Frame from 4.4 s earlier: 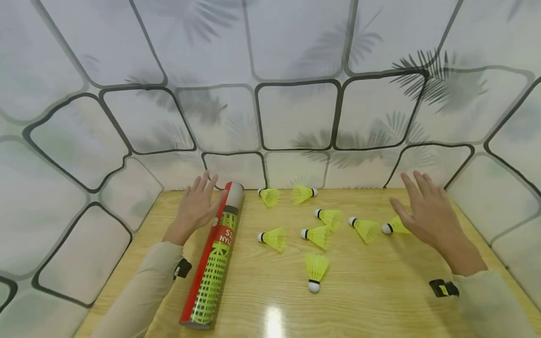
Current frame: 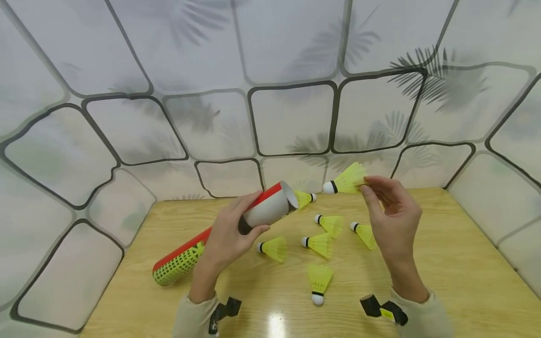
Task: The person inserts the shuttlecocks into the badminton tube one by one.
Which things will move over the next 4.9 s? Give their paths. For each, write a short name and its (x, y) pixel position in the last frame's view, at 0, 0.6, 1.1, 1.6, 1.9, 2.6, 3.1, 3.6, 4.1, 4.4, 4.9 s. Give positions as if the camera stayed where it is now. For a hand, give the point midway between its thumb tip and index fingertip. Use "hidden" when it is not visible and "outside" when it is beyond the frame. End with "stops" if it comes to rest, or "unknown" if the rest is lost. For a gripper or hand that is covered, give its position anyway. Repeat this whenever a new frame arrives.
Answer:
red badminton tube: (220, 236) (224, 236) (224, 236) (225, 236) (224, 236) (222, 234) (203, 235) stops
yellow shuttlecock: (346, 181) (321, 188) (305, 195) (300, 194) (299, 195) (293, 194) (269, 187) stops
yellow shuttlecock: (320, 284) (320, 284) (320, 284) (320, 284) (320, 284) (320, 284) (320, 284) (320, 284) (318, 284) (320, 281) (318, 252)
left hand: (267, 210) (274, 211) (276, 213) (276, 213) (276, 213) (270, 210) (249, 204) stops
right hand: (365, 184) (337, 194) (316, 205) (305, 210) (305, 213) (312, 208) (318, 223) (315, 262) (317, 277) (319, 272) (323, 247)

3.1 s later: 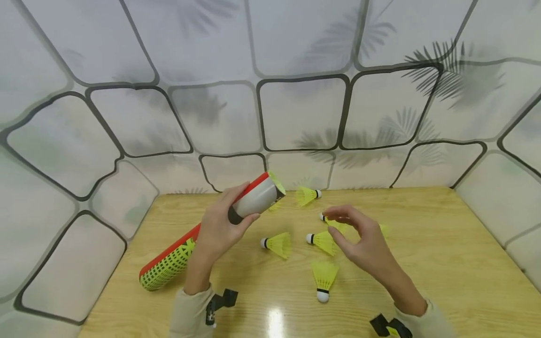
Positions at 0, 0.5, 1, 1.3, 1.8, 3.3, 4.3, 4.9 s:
red badminton tube: (209, 231) (206, 229) (205, 230) (205, 232) (208, 231) (225, 235) (231, 236) (233, 236)
yellow shuttlecock: (277, 183) (274, 181) (273, 181) (273, 181) (276, 182) (298, 191) hidden hidden
yellow shuttlecock: (325, 280) (325, 280) (325, 283) (327, 279) (326, 250) (341, 184) (327, 189) (315, 192)
left hand: (256, 200) (252, 199) (251, 199) (251, 200) (253, 200) (274, 208) (283, 213) (285, 214)
right hand: (326, 221) (321, 260) (323, 275) (325, 270) (331, 246) (353, 189) (335, 194) (321, 200)

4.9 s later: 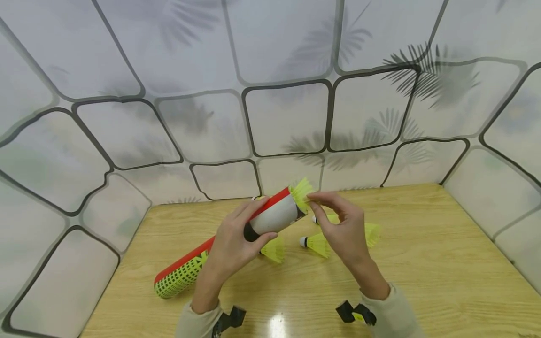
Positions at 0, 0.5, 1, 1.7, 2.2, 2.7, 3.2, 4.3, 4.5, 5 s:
red badminton tube: (223, 242) (223, 242) (222, 241) (220, 240) (208, 240) (203, 241) (195, 244) (194, 245) (195, 245) (201, 244)
yellow shuttlecock: (301, 193) (298, 194) (296, 196) (292, 197) (276, 190) (270, 189) (264, 191) hidden hidden (272, 194)
yellow shuttlecock: (273, 251) (273, 251) (273, 251) (273, 251) (273, 251) (273, 251) (267, 249) (277, 237) (283, 229) (301, 215)
right hand: (308, 202) (302, 207) (301, 211) (301, 206) (291, 215) (275, 237) (271, 246) (284, 231) (290, 223) (310, 208)

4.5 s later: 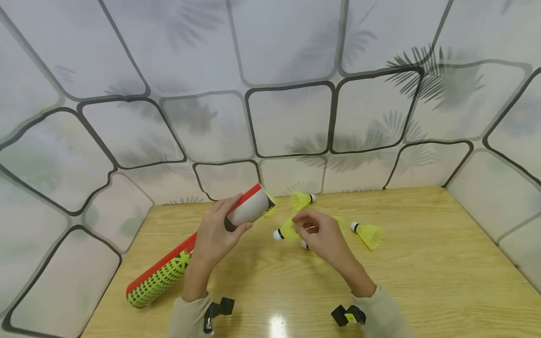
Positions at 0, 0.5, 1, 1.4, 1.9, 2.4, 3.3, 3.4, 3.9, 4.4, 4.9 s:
red badminton tube: (197, 245) (203, 245) (210, 244) (216, 245) (221, 245) stops
yellow shuttlecock: hidden (275, 195) (282, 196) (289, 199) hidden hidden hidden hidden hidden hidden hidden
yellow shuttlecock: (286, 230) (304, 216) (316, 203) (321, 197) (316, 197) (313, 196) (303, 196) (303, 196) (301, 197) (300, 197) (298, 200)
left hand: (247, 210) (254, 212) (261, 213) (268, 215) (273, 218) stops
right hand: (293, 225) (312, 209) (325, 201) (331, 196) (328, 196) (323, 199) (305, 208) (304, 209) (302, 212) (303, 210) (313, 212)

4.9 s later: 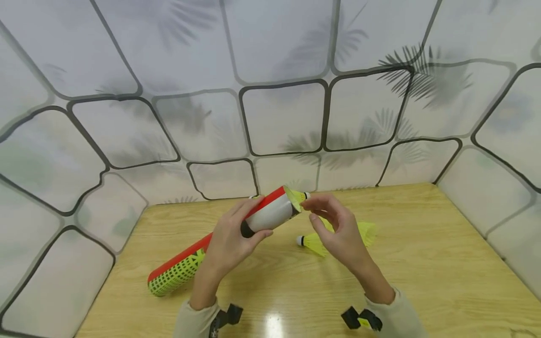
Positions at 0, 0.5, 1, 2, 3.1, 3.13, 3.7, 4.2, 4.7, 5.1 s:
red badminton tube: (218, 241) (217, 242) (217, 242) (217, 241) (227, 242) stops
yellow shuttlecock: (292, 197) (293, 198) (292, 198) (291, 197) (302, 201) (303, 201) hidden hidden hidden hidden
yellow shuttlecock: (312, 243) (312, 243) (314, 243) (317, 228) (341, 195) (340, 195) (328, 199) (319, 201) (312, 200) (310, 200)
left hand: (270, 215) (269, 215) (269, 215) (269, 214) (279, 220) (279, 219) (285, 221) stops
right hand: (308, 209) (319, 226) (320, 237) (323, 225) (349, 198) (349, 197) (333, 203) (317, 211) (312, 215) (312, 216)

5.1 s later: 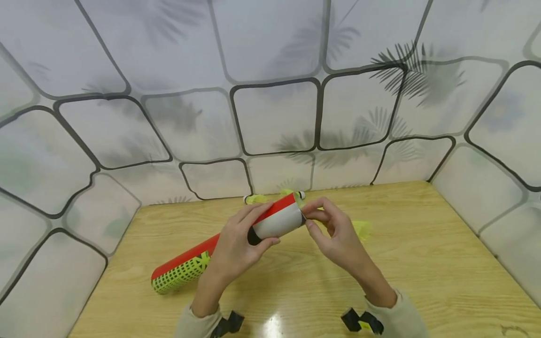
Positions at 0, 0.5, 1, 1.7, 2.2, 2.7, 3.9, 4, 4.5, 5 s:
yellow shuttlecock: (361, 230) (361, 230) (361, 230) (348, 228) (348, 226) (353, 217) (346, 197) (345, 194) (325, 184) (306, 199)
right hand: (305, 217) (332, 202) (357, 207) (353, 222) (356, 221) (362, 211) (359, 194) (356, 192) (339, 189) (316, 202)

